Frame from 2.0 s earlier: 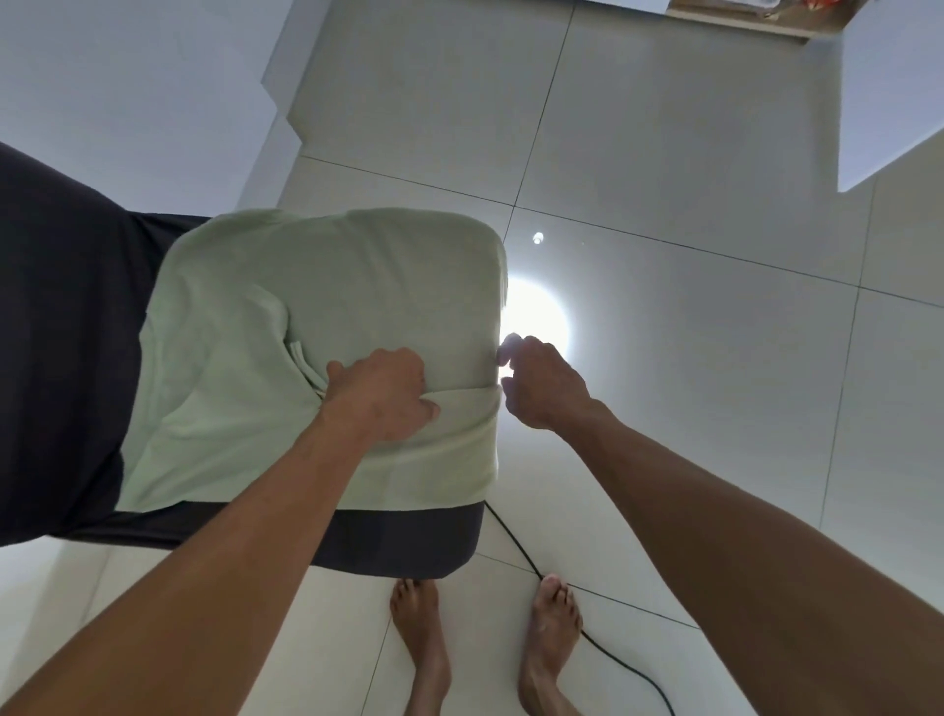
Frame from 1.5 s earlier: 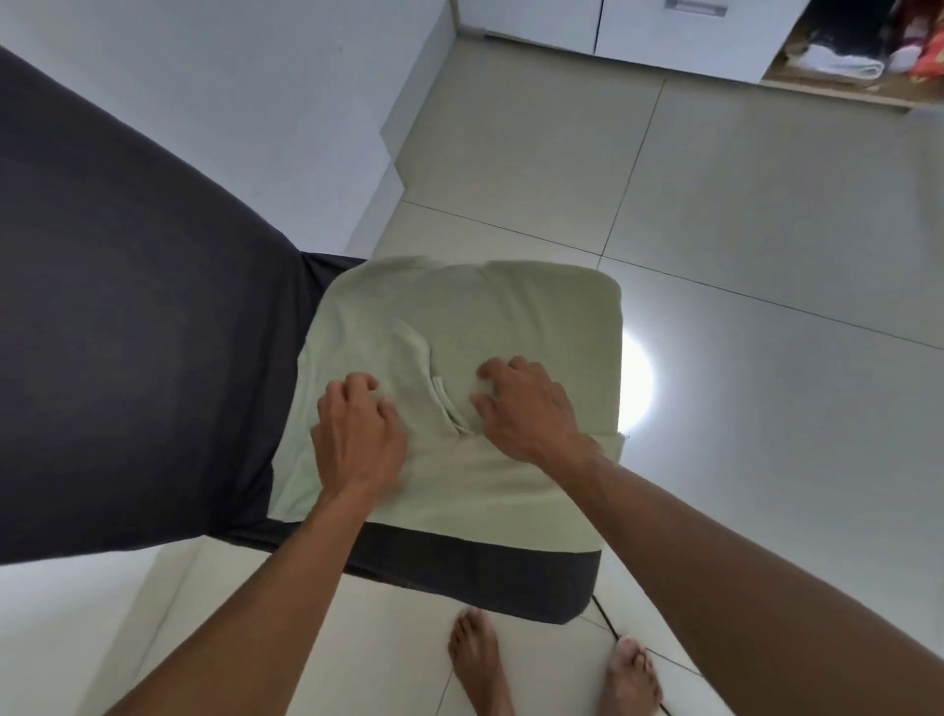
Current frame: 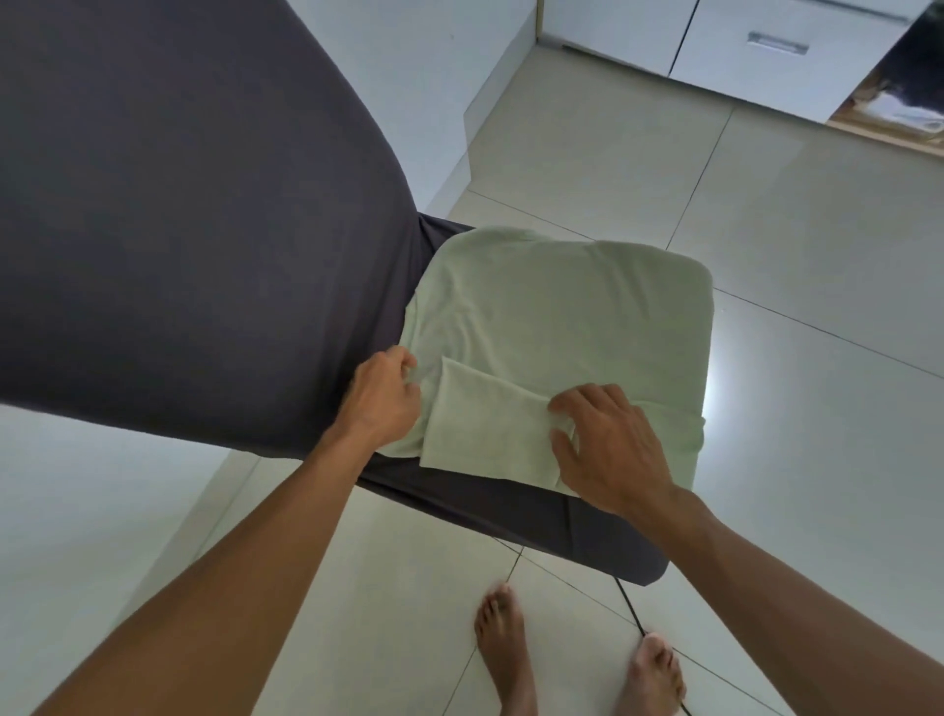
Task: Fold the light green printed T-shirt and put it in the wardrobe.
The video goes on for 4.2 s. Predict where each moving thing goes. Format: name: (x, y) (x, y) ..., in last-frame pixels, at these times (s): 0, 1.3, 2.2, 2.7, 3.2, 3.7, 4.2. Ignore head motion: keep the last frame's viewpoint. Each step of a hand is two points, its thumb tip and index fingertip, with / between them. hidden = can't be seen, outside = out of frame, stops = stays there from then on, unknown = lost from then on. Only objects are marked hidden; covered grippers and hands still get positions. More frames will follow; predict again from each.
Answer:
light green printed T-shirt: (553, 354) (549, 357) (541, 356) (559, 369) (616, 335) (632, 332) (624, 340)
left hand: (410, 383)/(410, 360) (363, 416)/(372, 408) (520, 387)/(510, 366) (610, 300)/(614, 253) (675, 244)/(652, 242) (703, 262)/(676, 255) (650, 240)/(640, 217)
right hand: (554, 432)/(554, 406) (544, 458)/(546, 429) (563, 402)/(558, 381) (649, 297)/(653, 253) (679, 254)/(702, 259) (725, 277)/(737, 267) (742, 289)/(766, 273)

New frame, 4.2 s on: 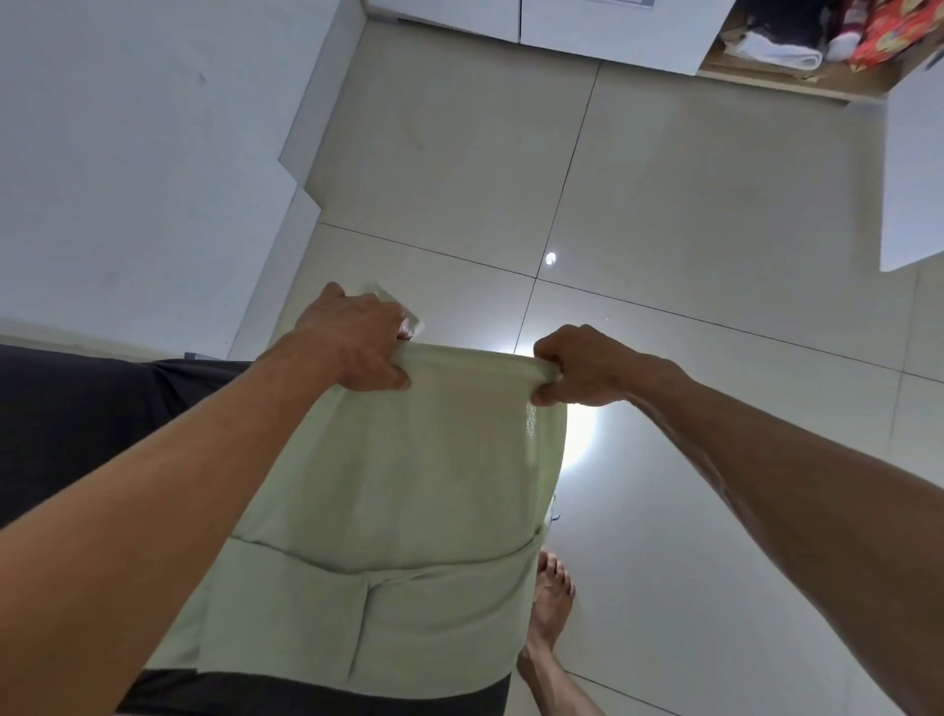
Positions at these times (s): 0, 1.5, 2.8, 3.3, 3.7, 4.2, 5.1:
light green printed T-shirt: (391, 517) (324, 581) (315, 571) (319, 575) (323, 577) (346, 571) (299, 603)
left hand: (413, 375)/(412, 332) (282, 606)/(287, 610) (179, 520)/(190, 525) (189, 545)/(183, 559) (246, 513)/(244, 469) (188, 463)/(208, 436) (300, 658)/(278, 598)
right hand: (538, 403)/(557, 385) (392, 606)/(382, 555) (311, 604)/(321, 597) (322, 637)/(341, 632) (397, 597)/(377, 551) (403, 478)/(384, 461) (289, 595)/(298, 616)

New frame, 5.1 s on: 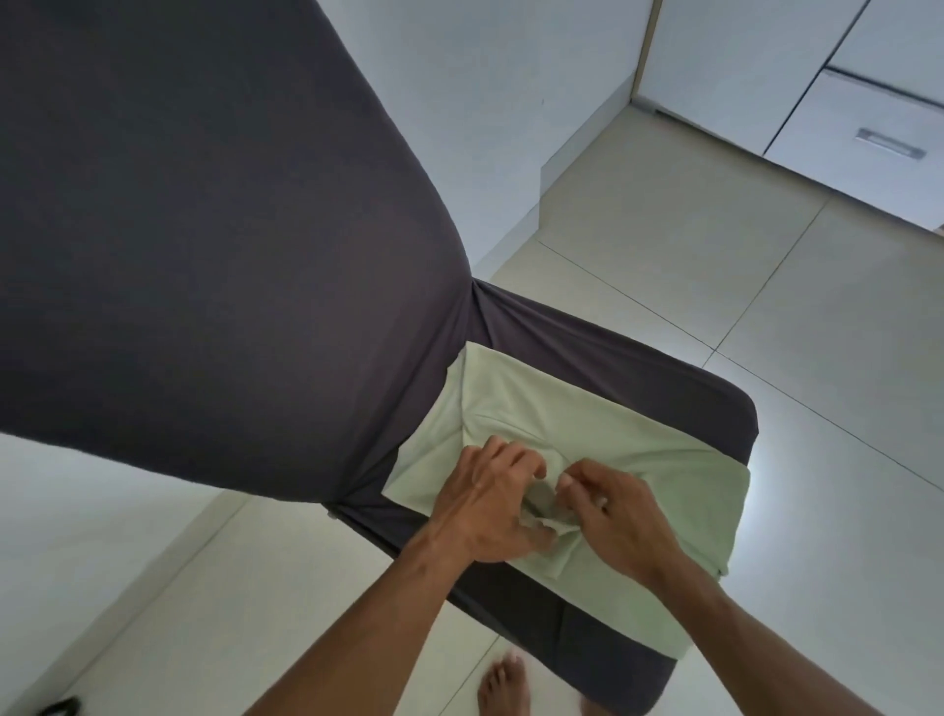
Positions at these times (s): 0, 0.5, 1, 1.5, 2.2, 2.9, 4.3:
light green printed T-shirt: (568, 487) (568, 488) (570, 489) (573, 488) (574, 487) (574, 490) (594, 505)
left hand: (556, 531)/(541, 480) (527, 526)/(525, 493) (511, 461)/(498, 457) (512, 417)/(493, 428) (575, 457)/(577, 425) (637, 527)/(629, 507) (651, 622)/(665, 663)
right hand: (567, 477)/(566, 496) (554, 525)/(547, 518) (586, 472)/(593, 487) (585, 442)/(590, 453) (675, 555)/(689, 517) (723, 602)/(717, 579) (712, 496)/(743, 480)

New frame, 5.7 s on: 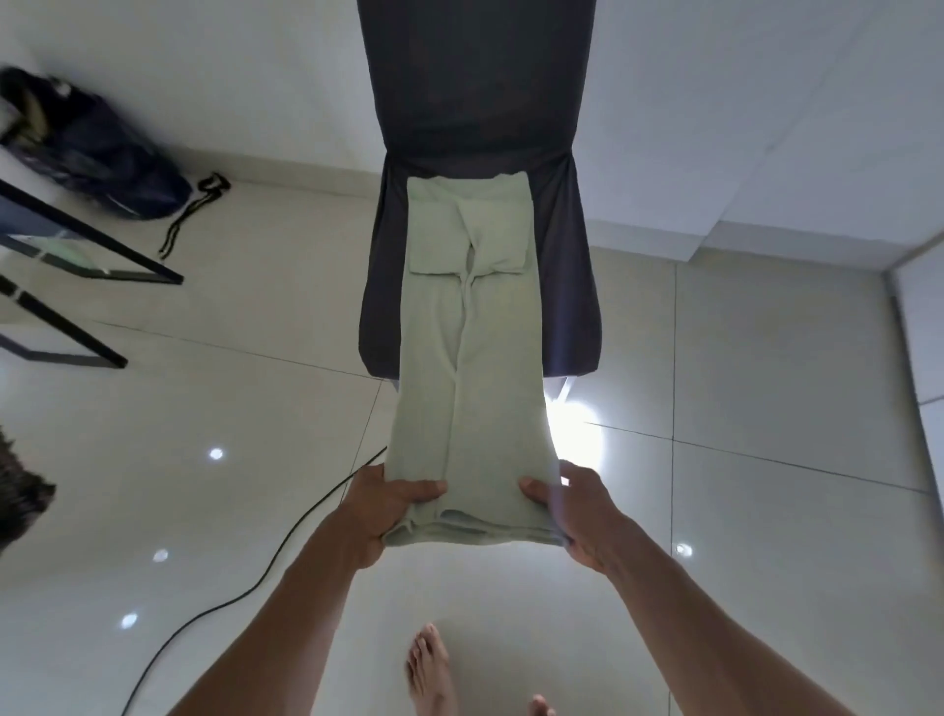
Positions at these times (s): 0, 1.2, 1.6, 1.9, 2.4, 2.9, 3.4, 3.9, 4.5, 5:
light green printed T-shirt: (472, 362) (468, 217) (469, 226) (472, 233) (469, 227) (470, 233) (467, 225) (447, 182) (451, 198) (474, 121)
left hand: (456, 499)/(440, 483) (453, 140)/(445, 171) (420, 153)/(418, 165) (435, 160)/(411, 171) (450, 246)/(445, 225) (450, 270)/(443, 263) (480, 239)/(469, 253) (467, 180)/(450, 191) (430, 125)/(439, 147) (416, 87)/(429, 100)
right hand: (522, 489)/(522, 475) (493, 145)/(495, 168) (515, 153)/(513, 170) (513, 165)/(530, 168) (494, 242)/(506, 217) (521, 254)/(536, 264) (514, 256)/(519, 265) (455, 232)/(447, 220) (503, 207)/(481, 248) (541, 60)/(534, 89)

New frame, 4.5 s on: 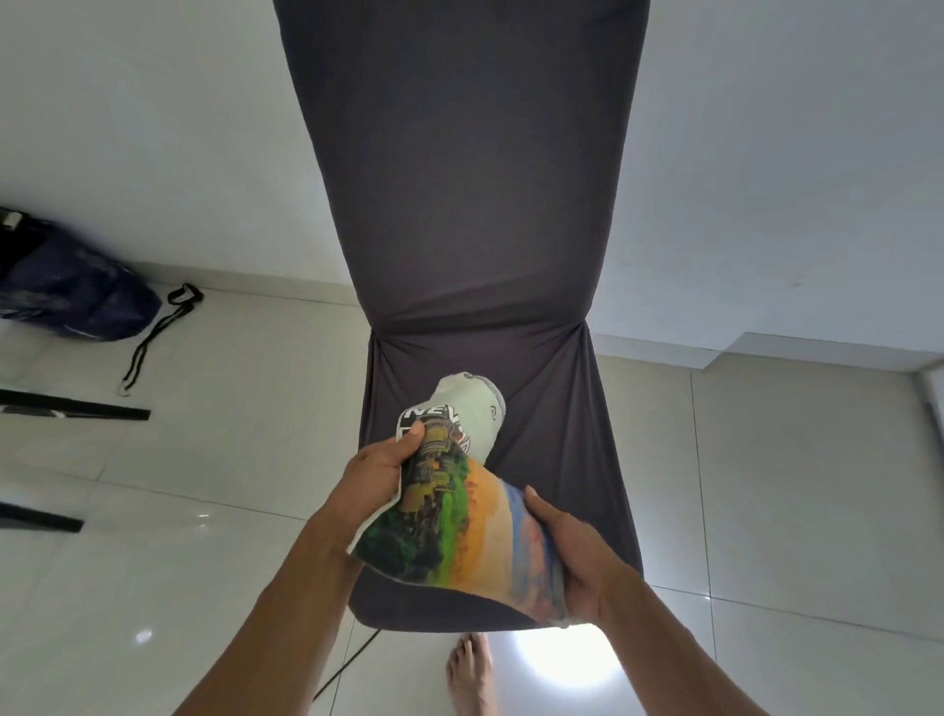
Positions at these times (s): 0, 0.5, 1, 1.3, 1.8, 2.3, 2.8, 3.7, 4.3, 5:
light green printed T-shirt: (460, 502) (484, 408) (492, 487) (494, 487) (496, 493) (496, 493) (491, 483) (544, 527) hidden hidden
left hand: (431, 427)/(444, 457) (411, 366)/(427, 372) (445, 537)/(432, 533) (443, 562)/(419, 564) (439, 624)/(429, 636) (439, 517)/(408, 516) (436, 461)/(431, 475) (503, 457)/(507, 426) unknown
right hand: (522, 492)/(498, 535) (563, 345)/(554, 364) (568, 522)/(577, 530) (574, 557)/(589, 567) (585, 594)/(591, 612) (569, 503)/(582, 508) (542, 455)/(547, 472) (623, 484)/(607, 445) unknown

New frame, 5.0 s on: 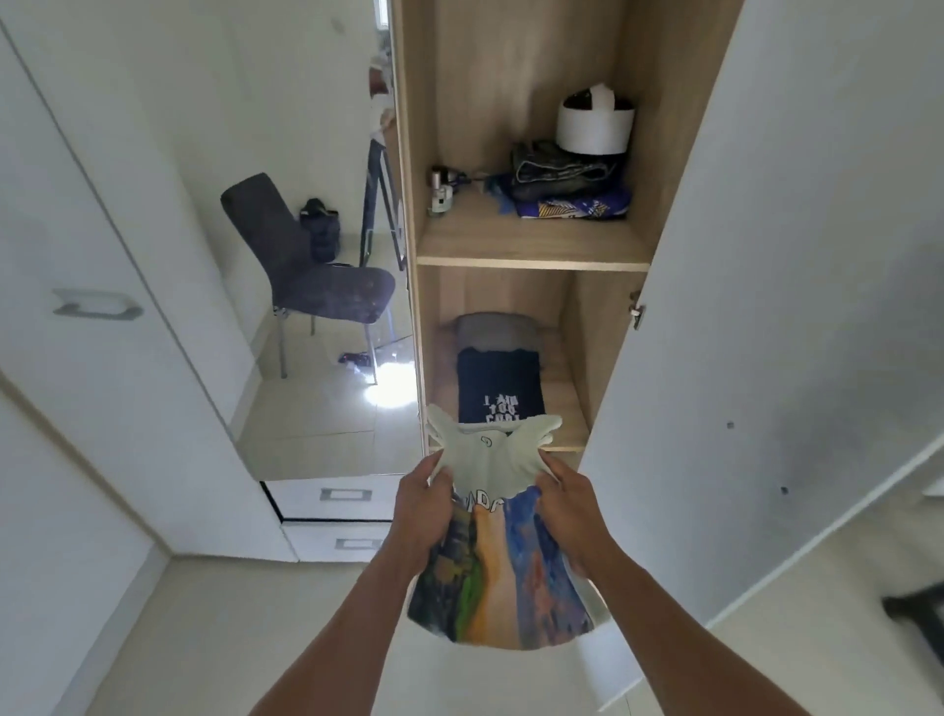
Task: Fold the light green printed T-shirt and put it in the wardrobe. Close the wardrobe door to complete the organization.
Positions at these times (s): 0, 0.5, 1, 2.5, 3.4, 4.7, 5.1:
light green printed T-shirt: (496, 528) (513, 420) (512, 395) (504, 402) (506, 398) (515, 403) (515, 403)
left hand: (447, 469)/(458, 453) (480, 371)/(489, 363) (490, 360)/(492, 352) (474, 405)/(468, 414) (501, 397)/(497, 388) (496, 389)/(484, 373) (562, 376)/(531, 334)
right hand: (537, 476)/(526, 457) (549, 378)/(544, 369) (538, 368)/(536, 357) (542, 402)/(546, 401) (517, 419)/(520, 394) (547, 396)/(554, 383) (650, 396)/(654, 352)

